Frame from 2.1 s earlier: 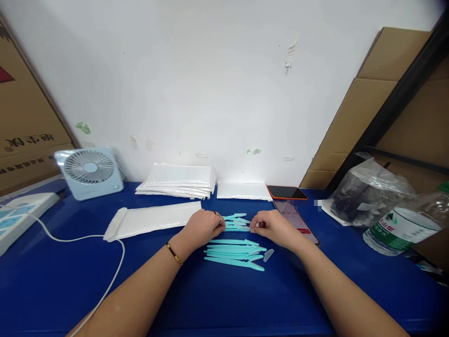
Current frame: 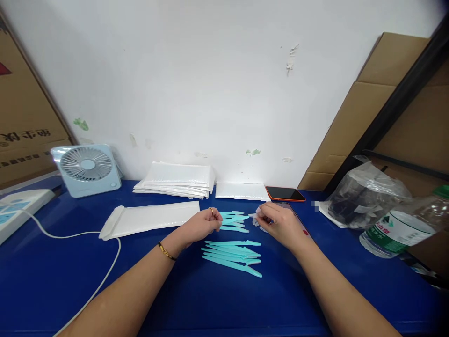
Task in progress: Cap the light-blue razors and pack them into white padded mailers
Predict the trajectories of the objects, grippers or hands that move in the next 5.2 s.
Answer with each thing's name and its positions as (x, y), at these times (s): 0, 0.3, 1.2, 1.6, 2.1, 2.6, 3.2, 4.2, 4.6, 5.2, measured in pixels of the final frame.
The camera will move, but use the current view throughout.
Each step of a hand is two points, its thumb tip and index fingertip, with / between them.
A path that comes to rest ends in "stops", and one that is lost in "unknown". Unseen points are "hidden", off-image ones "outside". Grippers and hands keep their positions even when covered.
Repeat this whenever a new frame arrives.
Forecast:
light-blue razor: (234, 243) (234, 243) (231, 237) (230, 234) (230, 233) (230, 233) (230, 233) hidden hidden hidden
light-blue razor: (230, 248) (230, 248) (230, 248) (230, 248) (232, 247) (228, 223) (229, 218) hidden hidden hidden
light-blue razor: hidden hidden hidden hidden hidden (230, 248) (230, 248) (230, 247) (227, 219) (230, 222)
left hand: (221, 226)/(222, 224) (222, 228)/(223, 226) (224, 235)/(222, 239) (223, 233)/(221, 237) (229, 246)/(229, 242) (226, 227)/(224, 230) (224, 220)/(221, 222) (229, 250)/(228, 246) (224, 226)/(222, 232) (225, 221)/(223, 226)
right hand: (260, 216)/(260, 222) (254, 220)/(252, 225) (266, 236)/(264, 236) (256, 237)/(255, 238) (256, 221)/(251, 220) (256, 217)/(248, 211) (258, 207)/(259, 212) (262, 225)/(257, 226) (258, 215)/(257, 216) (254, 215)/(251, 219)

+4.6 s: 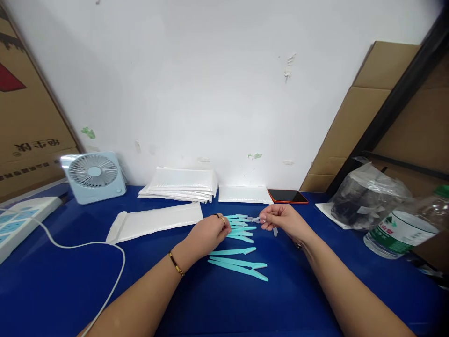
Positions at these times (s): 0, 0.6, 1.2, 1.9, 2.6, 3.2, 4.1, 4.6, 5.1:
light-blue razor: (232, 252) (232, 252) (236, 243) (236, 224) (237, 223) (236, 224) hidden hidden hidden
light-blue razor: (238, 262) (238, 262) (238, 262) (238, 262) (238, 262) (238, 262) (238, 254) (232, 224) (234, 228)
clear razor cap: hidden hidden hidden hidden hidden hidden (265, 230) (256, 237) (259, 222)
left hand: (230, 230)/(227, 236) (230, 224)/(228, 230) (229, 243)/(230, 246) (231, 227)/(229, 231) (231, 226)/(230, 231) (231, 225)/(230, 230) (236, 253)/(235, 254) (233, 227)/(230, 232) (234, 229)/(227, 240)
right hand: (262, 218)/(261, 219) (258, 219)/(255, 222) (263, 224)/(259, 221) (260, 212)/(261, 210) (257, 214)/(258, 214) (260, 211)/(260, 213) (274, 231)/(272, 232) (262, 239)/(260, 236) (264, 227)/(261, 227)

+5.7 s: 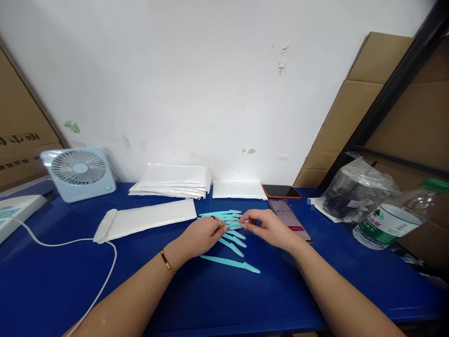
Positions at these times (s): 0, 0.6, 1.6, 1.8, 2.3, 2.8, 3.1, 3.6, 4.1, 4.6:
light-blue razor: (231, 263) (231, 258) (228, 223) (228, 223) hidden hidden hidden hidden hidden hidden
clear razor cap: hidden (260, 220) (253, 212) (249, 215) hidden hidden hidden hidden hidden hidden
left hand: (228, 227)/(222, 237) (225, 260)/(227, 257) (227, 219)/(225, 233) (227, 220)/(226, 233) (225, 224)/(225, 217) (331, 271)/(325, 258) (319, 283)/(318, 270) (318, 290)/(322, 280) (319, 313)/(350, 310) (214, 250)/(217, 215)
right hand: (248, 223)/(244, 222) (263, 221)/(262, 221) (261, 209)/(261, 207) (255, 214)/(255, 213) (249, 221)/(245, 221) (244, 193)/(242, 196) (243, 198)/(242, 199) (239, 200)/(238, 202) (242, 201)/(239, 202) (237, 246)/(229, 213)

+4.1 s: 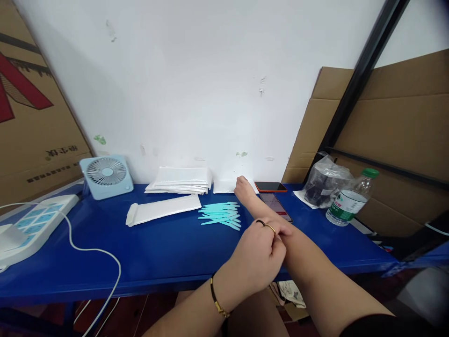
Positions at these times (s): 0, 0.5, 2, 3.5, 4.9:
white padded mailer: (164, 208) (164, 208) (164, 208) (213, 259) (219, 214)
bunch of light-blue razors: (220, 214) (225, 213) (231, 219) (259, 203) hidden
left hand: (274, 235)/(290, 233) (217, 227)/(218, 204) (234, 216)/(233, 216) (183, 313)/(208, 292) (241, 211)/(238, 205)
right hand: (238, 193)/(235, 194) (234, 225)/(228, 203) (229, 235)/(232, 236) (251, 211)/(260, 212) (245, 201)/(232, 190)

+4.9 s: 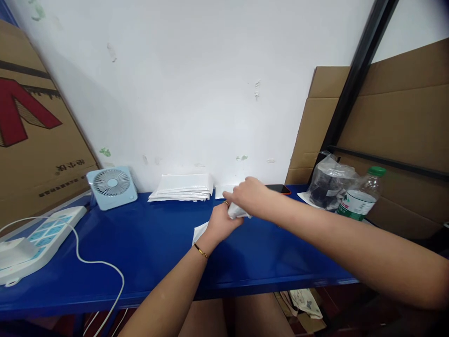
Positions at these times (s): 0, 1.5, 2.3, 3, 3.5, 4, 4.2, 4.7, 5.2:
white padded mailer: (219, 222) (232, 211) (231, 238) (241, 167) (230, 187) (239, 186) stops
white padded mailer: (182, 183) (182, 183) (182, 183) (182, 183) (182, 183) (179, 182) (186, 183) (199, 199) (216, 186)
left hand: (241, 218)/(239, 212) (223, 216)/(233, 208) (222, 257)/(219, 268) (203, 216)/(207, 217) (205, 219)/(210, 218) (203, 218)/(208, 217) (202, 215)/(209, 212) (203, 189)/(200, 184) (222, 176)/(210, 171)
right hand: (244, 208)/(231, 196) (247, 222)/(244, 222) (241, 270)/(239, 265) (264, 165)/(263, 165) (238, 177)/(240, 176) (204, 174)/(207, 175) (209, 174)/(211, 174) (233, 202)/(227, 203) (245, 201)/(242, 203)

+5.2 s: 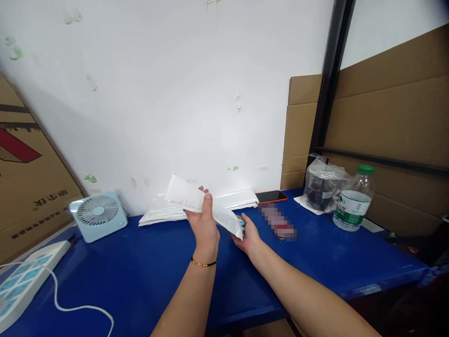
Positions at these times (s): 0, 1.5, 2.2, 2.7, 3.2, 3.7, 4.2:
white padded mailer: (205, 205) hidden (156, 242) stops
light-blue razor: hidden (187, 257) (194, 255) (226, 275) stops
light-blue razor: hidden (237, 246) (241, 247) (225, 222) (221, 224) (216, 222) (216, 222)
bunch of light-blue razors: (242, 223) (222, 235) stops
right hand: (240, 214)/(237, 218) (237, 214)/(239, 223) (252, 236)/(249, 231) (239, 224)/(238, 223) (239, 222)/(240, 224) (238, 232)/(239, 230) (245, 223)/(247, 222)

